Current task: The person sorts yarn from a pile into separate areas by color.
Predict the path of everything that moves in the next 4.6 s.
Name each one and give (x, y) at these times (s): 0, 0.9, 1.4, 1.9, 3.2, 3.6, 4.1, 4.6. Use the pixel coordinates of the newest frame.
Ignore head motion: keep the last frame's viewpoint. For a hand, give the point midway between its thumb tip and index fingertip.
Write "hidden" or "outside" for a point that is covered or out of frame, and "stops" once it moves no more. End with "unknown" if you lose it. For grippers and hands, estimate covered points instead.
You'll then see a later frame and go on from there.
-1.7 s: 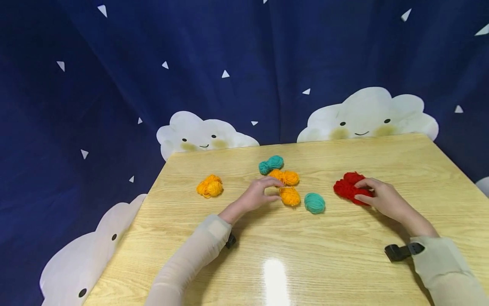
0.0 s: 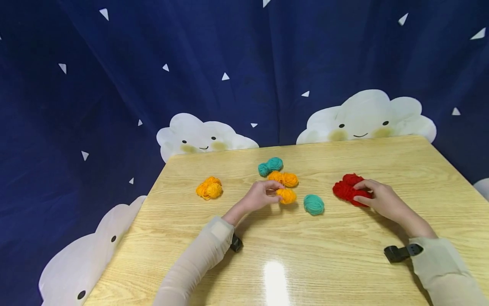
small orange yarn ball: (287, 196) (246, 182) (228, 176) (224, 181) stops
left hand: (285, 194) (246, 182) (229, 176) (226, 179) (233, 175) (246, 175) (265, 177) (278, 177)

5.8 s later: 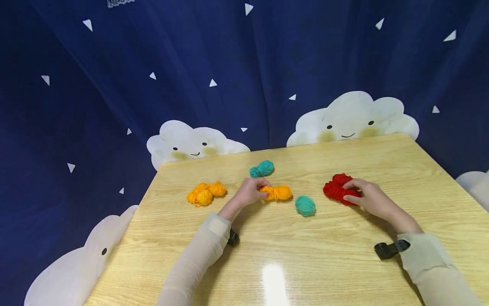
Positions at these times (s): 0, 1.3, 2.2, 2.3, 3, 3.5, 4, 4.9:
oblong orange yarn skein: (276, 193) (243, 196) (216, 198) stops
left hand: (272, 191) (239, 196) (213, 200) stops
right hand: (345, 193) (343, 192) (343, 192) (343, 192) (338, 188) (314, 194) (302, 200) (295, 204)

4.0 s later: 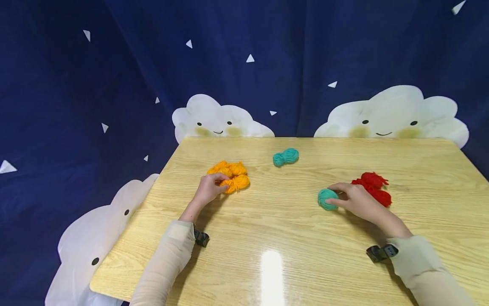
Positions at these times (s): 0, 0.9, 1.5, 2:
round teal yarn ball: (329, 200) (320, 201) (306, 187) hidden
right hand: (328, 195) (320, 198) (307, 183) unknown

